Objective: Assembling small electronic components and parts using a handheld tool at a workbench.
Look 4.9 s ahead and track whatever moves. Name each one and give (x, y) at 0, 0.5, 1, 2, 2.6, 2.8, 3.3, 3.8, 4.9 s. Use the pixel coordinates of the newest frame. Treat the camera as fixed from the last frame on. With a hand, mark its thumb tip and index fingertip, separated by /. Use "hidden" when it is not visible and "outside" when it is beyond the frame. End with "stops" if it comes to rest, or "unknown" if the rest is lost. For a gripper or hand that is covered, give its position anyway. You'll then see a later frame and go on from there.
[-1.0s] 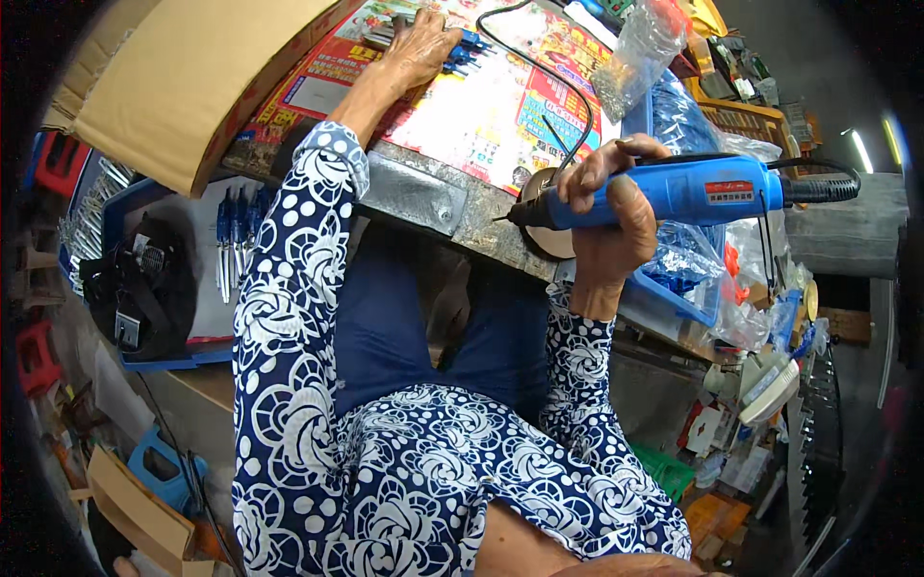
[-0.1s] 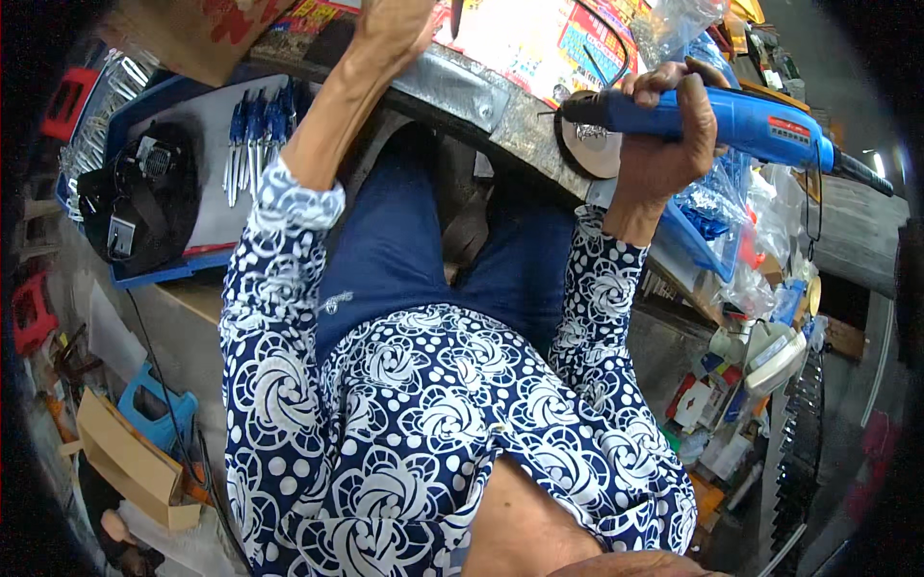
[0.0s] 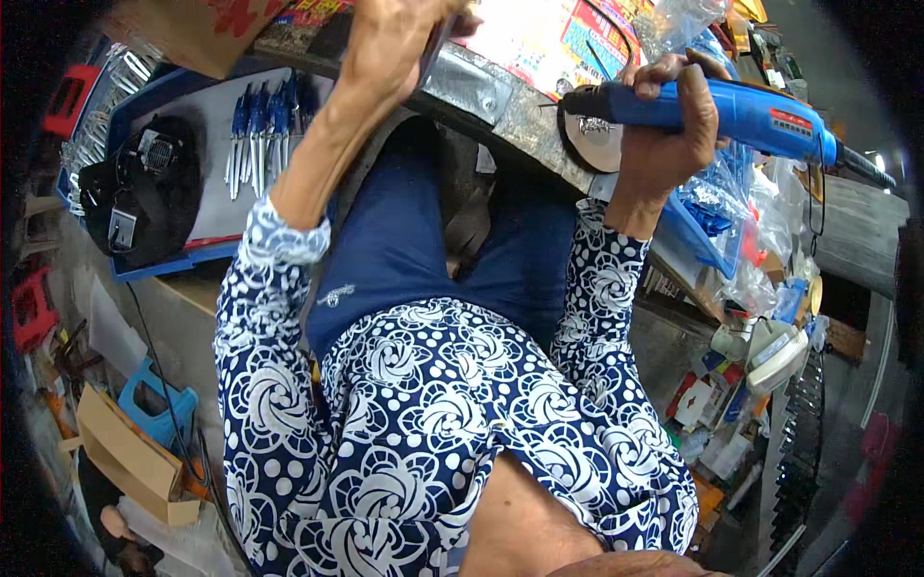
blue electric screwdriver: (719, 113) (669, 83) (647, 81) (621, 87) (588, 90) (597, 85) (591, 85) (558, 93) (686, 157)
blue and silver drawing compass: (435, 46) (454, 139) (463, 150) (464, 154) (465, 155) (465, 155) (467, 156) (468, 157) (209, 158)
left hand: outside (475, 127)/(467, 113) (484, 145)/(469, 120) stops
right hand: (691, 83)/(694, 62) (610, 46)/(619, 25) (576, 50)/(589, 30) (565, 51)/(578, 39) (530, 52)/(540, 56) (539, 48)/(545, 39) (538, 47)/(545, 38) (504, 51)/(521, 45) (660, 133)/(654, 83)

